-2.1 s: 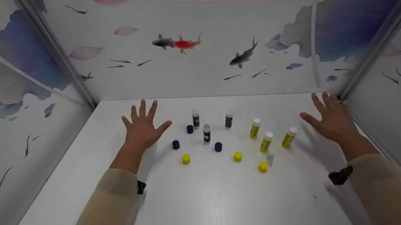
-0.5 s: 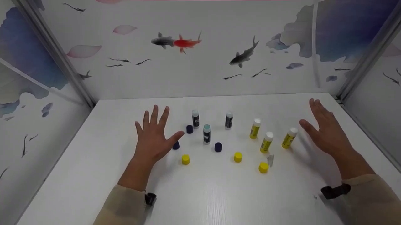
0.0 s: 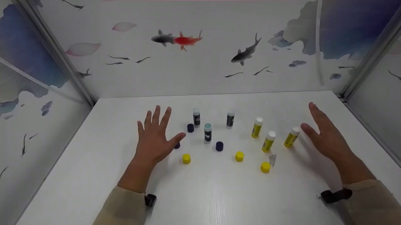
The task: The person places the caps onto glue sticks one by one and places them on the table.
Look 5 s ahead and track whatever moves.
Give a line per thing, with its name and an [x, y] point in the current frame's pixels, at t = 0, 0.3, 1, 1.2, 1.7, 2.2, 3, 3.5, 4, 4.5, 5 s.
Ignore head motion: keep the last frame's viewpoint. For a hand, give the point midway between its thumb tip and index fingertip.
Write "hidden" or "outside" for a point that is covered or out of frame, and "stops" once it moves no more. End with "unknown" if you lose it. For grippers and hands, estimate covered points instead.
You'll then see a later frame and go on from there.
right hand: [308, 116] [312, 114] [300, 117] [298, 120] [294, 124] [292, 129] [290, 133] [289, 136] stops

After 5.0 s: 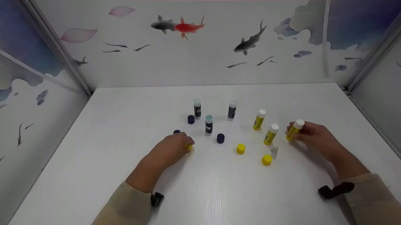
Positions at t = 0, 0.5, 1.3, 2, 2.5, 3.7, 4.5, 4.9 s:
yellow glue stick: [295, 130] [295, 130] [298, 129] [301, 125] [304, 123] [294, 124] [274, 131] [268, 137]
yellow glue stick cap: [189, 148] [190, 144] [192, 140] [193, 139] [194, 137] [204, 125] [216, 131] [222, 134]
left hand: [195, 148] [199, 143] [200, 141] [200, 142] [200, 140] [210, 128] [221, 135] [226, 137]
right hand: [292, 131] [292, 130] [296, 128] [300, 123] [302, 121] [292, 124] [273, 134] [265, 140]

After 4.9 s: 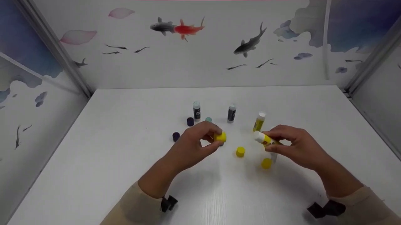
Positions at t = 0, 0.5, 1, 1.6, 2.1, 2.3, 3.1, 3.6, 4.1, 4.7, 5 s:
yellow glue stick: [268, 141] [266, 146] [263, 151] [259, 155] [259, 158] [259, 158] [258, 161] [259, 162] stops
yellow glue stick cap: [221, 137] [226, 142] [230, 145] [236, 151] [237, 154] [237, 154] [240, 157] [241, 159] stops
left hand: [225, 141] [231, 144] [235, 148] [240, 153] [241, 157] [241, 157] [243, 161] [244, 162] stops
right hand: [265, 143] [261, 148] [257, 153] [254, 156] [253, 159] [253, 160] [251, 162] stops

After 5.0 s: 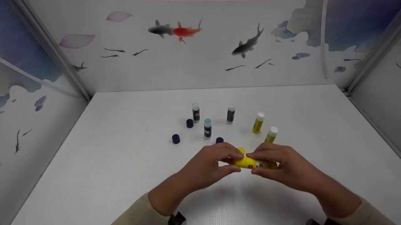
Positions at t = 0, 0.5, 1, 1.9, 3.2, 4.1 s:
yellow glue stick: [259, 164] [260, 166] [261, 163] [268, 145] [292, 107] [281, 106]
yellow glue stick cap: [242, 162] [242, 163] [243, 160] [255, 140] [296, 97] [285, 97]
left hand: [245, 164] [246, 166] [247, 163] [246, 149] [249, 145] [252, 146]
right hand: [249, 165] [250, 168] [251, 165] [263, 147] [291, 104] [281, 104]

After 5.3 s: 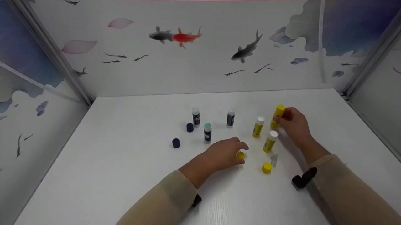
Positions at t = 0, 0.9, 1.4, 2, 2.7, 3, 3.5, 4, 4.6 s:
right hand: [278, 115] [278, 115] [280, 115] [290, 111] [286, 119] [281, 124] [272, 132] [269, 138] [269, 141]

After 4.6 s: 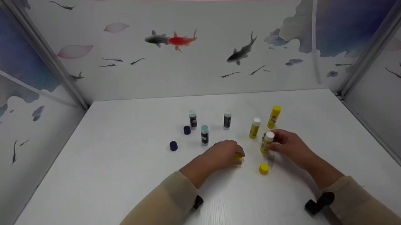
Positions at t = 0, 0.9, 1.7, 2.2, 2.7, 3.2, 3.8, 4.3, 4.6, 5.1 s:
yellow glue stick: [267, 142] [267, 143] [266, 144] [264, 145] [263, 146] [265, 147] [266, 146] [263, 150] [261, 151] [259, 151]
yellow glue stick cap: [238, 157] [237, 158] [238, 155] [237, 154] [236, 152] [234, 150] [235, 145] [237, 143] [239, 144] [240, 145]
left hand: [246, 160] [245, 160] [244, 155] [242, 154] [241, 153] [238, 151] [238, 147] [240, 145] [242, 146] [243, 147]
right hand: [265, 142] [265, 142] [264, 142] [261, 143] [259, 145] [260, 146] [262, 145] [258, 148] [256, 150] [255, 152]

